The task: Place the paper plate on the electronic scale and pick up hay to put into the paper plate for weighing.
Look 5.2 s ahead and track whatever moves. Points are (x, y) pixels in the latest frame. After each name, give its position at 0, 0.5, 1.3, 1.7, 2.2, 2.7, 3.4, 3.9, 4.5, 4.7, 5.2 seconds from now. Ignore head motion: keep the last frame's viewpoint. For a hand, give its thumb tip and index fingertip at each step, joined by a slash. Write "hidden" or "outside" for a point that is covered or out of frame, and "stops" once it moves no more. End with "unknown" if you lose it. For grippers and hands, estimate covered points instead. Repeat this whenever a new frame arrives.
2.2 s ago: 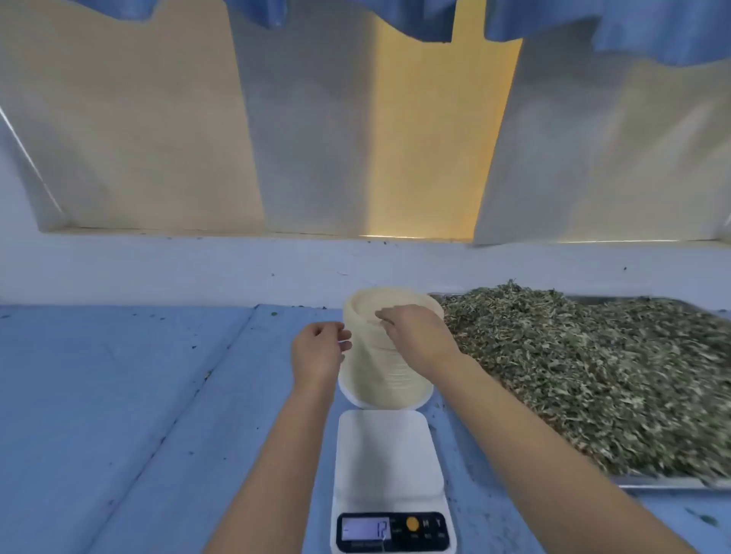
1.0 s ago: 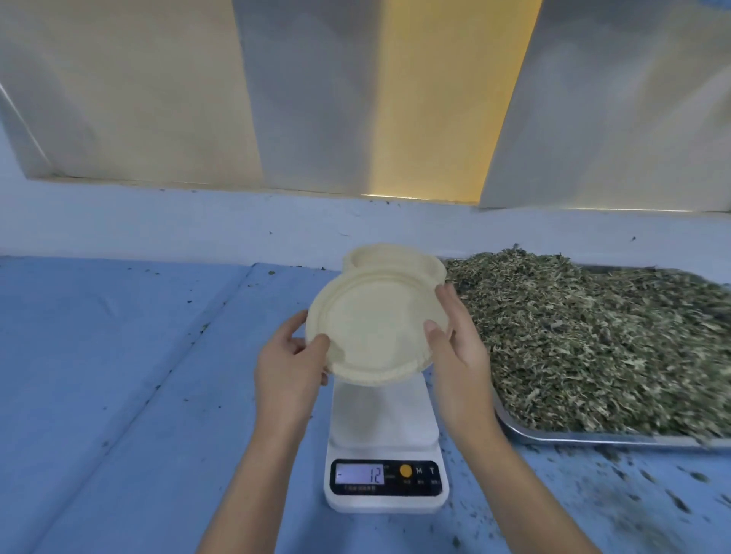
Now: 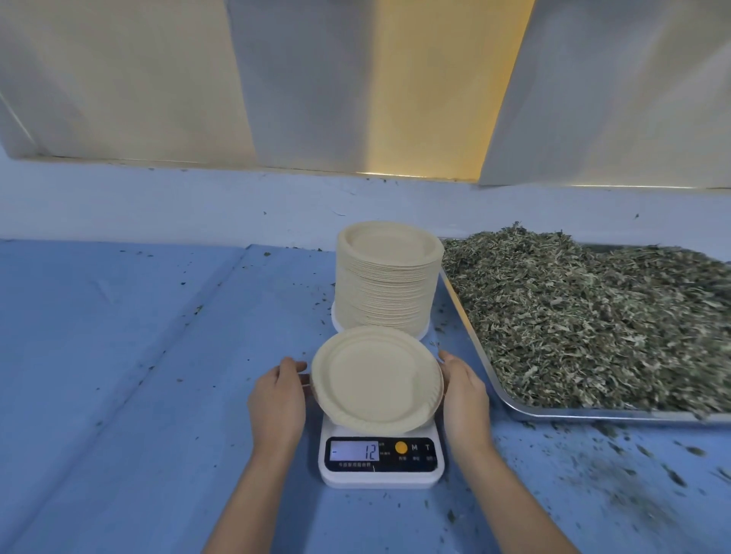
beige paper plate: (376, 380) (377, 393) (382, 395) stops
handful of dried green hay: hidden hidden hidden hidden (526, 308) (456, 309) (374, 385) (401, 387) stops
left hand: (287, 361)/(313, 367) (282, 364)/(317, 382) (282, 333)/(312, 335) (311, 308)/(345, 311) (480, 309)/(492, 308) (383, 293)/(395, 298) (300, 306)/(315, 290) (317, 299)/(347, 294) (387, 280)/(417, 282) (400, 283)/(431, 286) (474, 302)/(494, 305)
right hand: (448, 357)/(435, 346) (463, 360)/(445, 356) (509, 338)/(516, 315) (541, 341)/(524, 328) (527, 304)/(538, 297) (455, 300)/(465, 284) (367, 362)/(361, 347) (424, 329)/(413, 318) (519, 365)/(495, 352) (517, 356)/(500, 346) (511, 320)/(518, 310)

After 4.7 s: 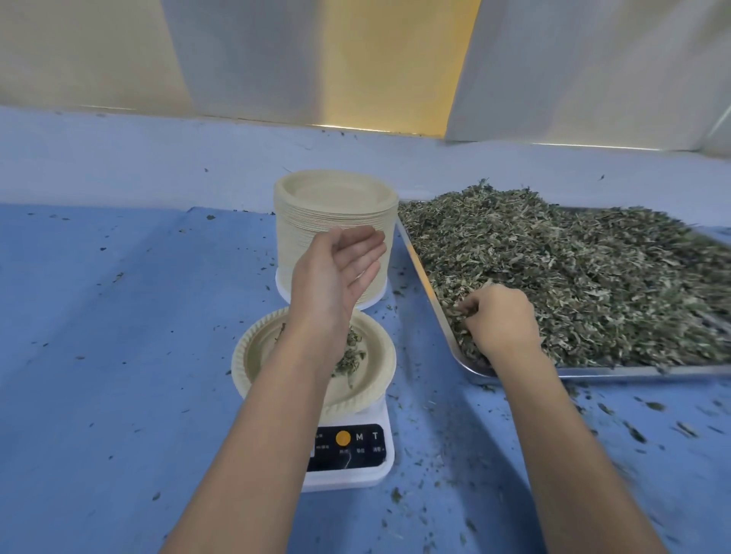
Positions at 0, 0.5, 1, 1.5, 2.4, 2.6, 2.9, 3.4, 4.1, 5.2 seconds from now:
handful of dried green hay: hidden (466, 285) (425, 247) (306, 327) (310, 344) (310, 344) (310, 344) hidden hidden hidden
small clump of dried green hay: hidden hidden hidden hidden hidden hidden hidden (320, 324) (303, 282) (287, 282)
left hand: (340, 230)/(376, 233) (430, 254)/(453, 259) (310, 221)/(338, 235) (239, 243)/(274, 242) (244, 250)/(282, 246) (247, 250)/(284, 246) (244, 252)/(280, 247) (240, 254)/(277, 249) (283, 240)/(314, 248) (266, 259)/(276, 257)
right hand: (478, 316)/(461, 307) (472, 277)/(479, 265) (429, 241)/(443, 224) (311, 313)/(311, 294) (315, 291)/(315, 290) (315, 292)/(313, 296) (320, 291)/(318, 293) (307, 320)/(305, 305) (291, 278)/(280, 251) (305, 281)/(302, 276)

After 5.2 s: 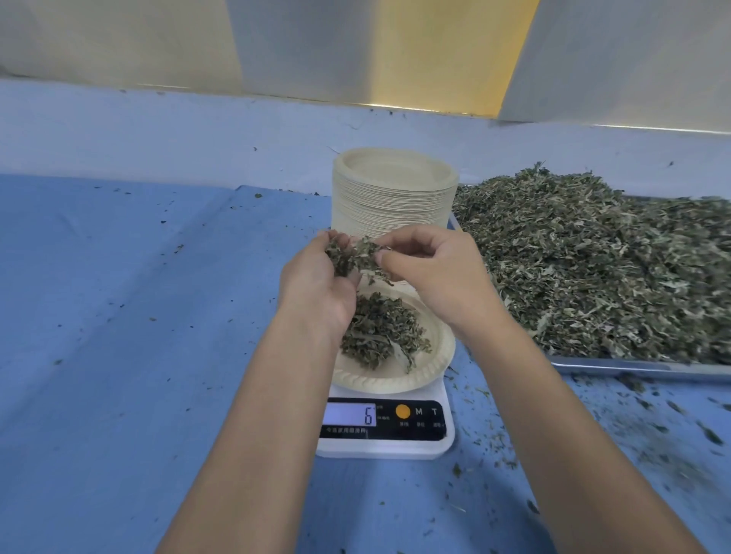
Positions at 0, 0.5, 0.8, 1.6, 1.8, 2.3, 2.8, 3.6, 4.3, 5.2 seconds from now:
small clump of dried green hay: (352, 256) (329, 254) (350, 256) (358, 259) (359, 258) (345, 271) (317, 262) (332, 264) (363, 258) hidden
left hand: (329, 233)/(342, 231) (317, 228)/(329, 230) (350, 228)/(365, 230) (352, 236)/(370, 231) (349, 240)/(366, 237) (339, 244)/(358, 243) (303, 237)/(324, 230) (325, 235)/(344, 231) (347, 235)/(377, 231) (320, 232)/(346, 224)
right hand: (372, 256)/(372, 250) (379, 260)/(380, 257) (366, 253)/(370, 220) (375, 254)/(376, 243) (378, 247)/(382, 236) (393, 230)/(399, 219) (382, 260)/(381, 265) (383, 265)/(365, 257) (362, 257)/(364, 244) (368, 271)/(367, 268)

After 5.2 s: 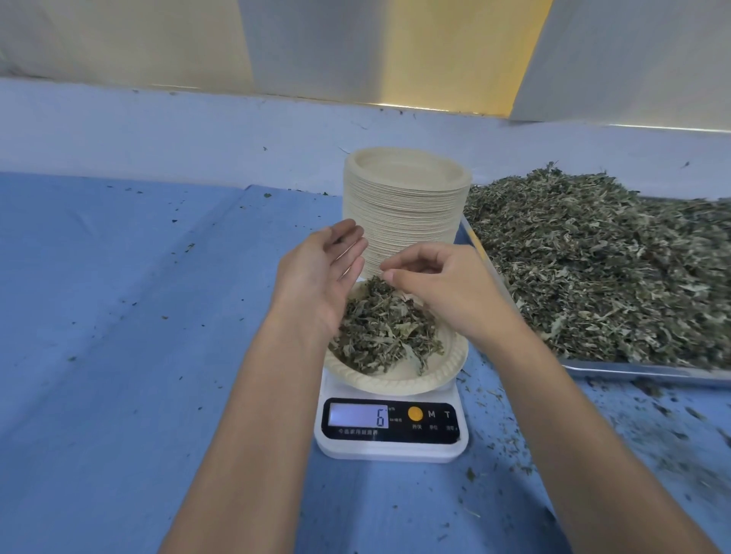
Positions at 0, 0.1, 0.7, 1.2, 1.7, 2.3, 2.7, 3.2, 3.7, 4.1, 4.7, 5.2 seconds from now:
beige paper plate: (395, 339) (395, 339) (395, 339) (395, 339) (395, 339) (395, 339) (388, 337) (338, 285) (232, 223) (256, 206) (265, 195) (265, 185)
left hand: (332, 232)/(359, 224) (339, 233)/(366, 224) (366, 209)/(397, 224) (371, 220)/(400, 241) (359, 233)/(384, 230) (284, 269)/(304, 268) (308, 296)/(316, 310) (275, 264)/(282, 263) (180, 229)/(183, 228) (230, 217)/(235, 228) (259, 224)/(261, 223) (264, 208)/(270, 206)
right hand: (381, 271)/(380, 268) (386, 270)/(382, 264) (415, 254)/(404, 251) (421, 258)/(409, 253) (417, 260)/(406, 256) (464, 279)/(456, 260) (452, 282)/(441, 266) (414, 240)/(405, 223) (288, 227)/(287, 224) (290, 222)/(299, 223) (280, 206)/(283, 204) (271, 192)/(269, 195)

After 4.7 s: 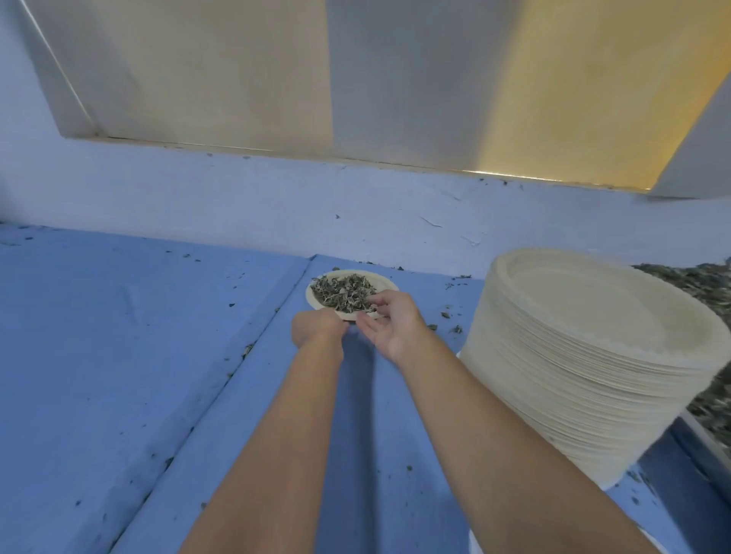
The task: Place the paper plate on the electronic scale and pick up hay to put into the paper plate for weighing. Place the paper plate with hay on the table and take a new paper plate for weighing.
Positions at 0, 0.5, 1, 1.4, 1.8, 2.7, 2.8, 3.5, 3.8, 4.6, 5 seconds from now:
beige paper plate: (351, 295) (348, 277) (354, 277) stops
beige paper plate: (608, 303) (608, 303) (608, 303) (608, 303) (597, 295) (675, 319) (692, 352) outside outside outside outside
left hand: (332, 319)/(333, 314) (338, 297)/(344, 292) (364, 290)/(366, 287) (382, 291)/(399, 286) (468, 347)/(502, 335) (502, 288)/(516, 323) (496, 328)/(515, 360) (511, 473)/(507, 522) (493, 477)/(487, 527) outside outside
right hand: (363, 303)/(365, 298) (352, 282)/(347, 282) (339, 281)/(338, 290) (401, 250)/(412, 233) (604, 326)/(581, 333) (680, 401)/(638, 364) (652, 465)/(611, 430) (681, 516)/(679, 497) (646, 516)/(629, 490) outside outside

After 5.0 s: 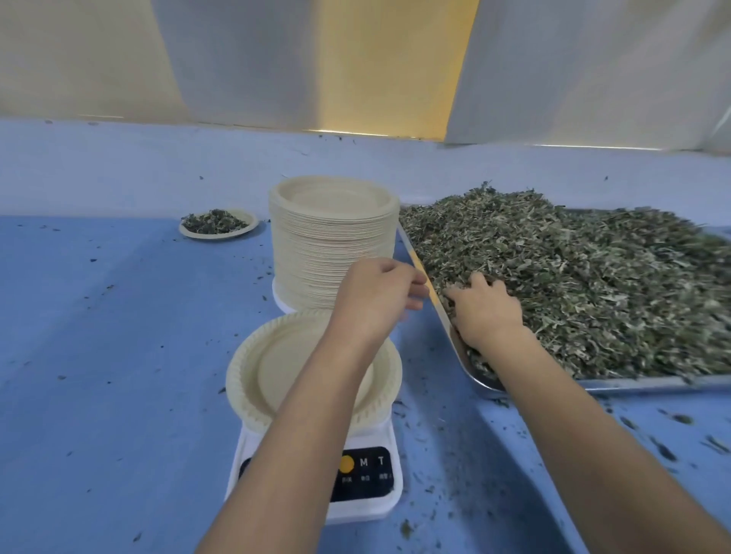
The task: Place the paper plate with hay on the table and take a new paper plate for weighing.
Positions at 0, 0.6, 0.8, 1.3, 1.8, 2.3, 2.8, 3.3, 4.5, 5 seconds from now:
handful of dried green hay: hidden hidden (473, 283) (453, 272) (334, 307) (319, 360) (310, 349) (310, 348) (316, 357) (316, 357)
left hand: (408, 271)/(431, 280) (411, 271)/(425, 272) (431, 270)/(452, 271) (419, 235)/(451, 244) (283, 249)/(310, 268) (265, 249)/(287, 256) (251, 244)/(280, 248) (251, 247)/(284, 249) (285, 240)/(316, 237) (427, 260)/(447, 261)
right hand: (462, 312)/(454, 298) (472, 289)/(467, 280) (476, 275)/(472, 264) (463, 257)/(456, 244) (334, 291)/(326, 276) (297, 340)/(298, 334) (296, 290)/(299, 299) (293, 296)/(306, 275) (363, 286)/(354, 285) (466, 332)/(455, 304)

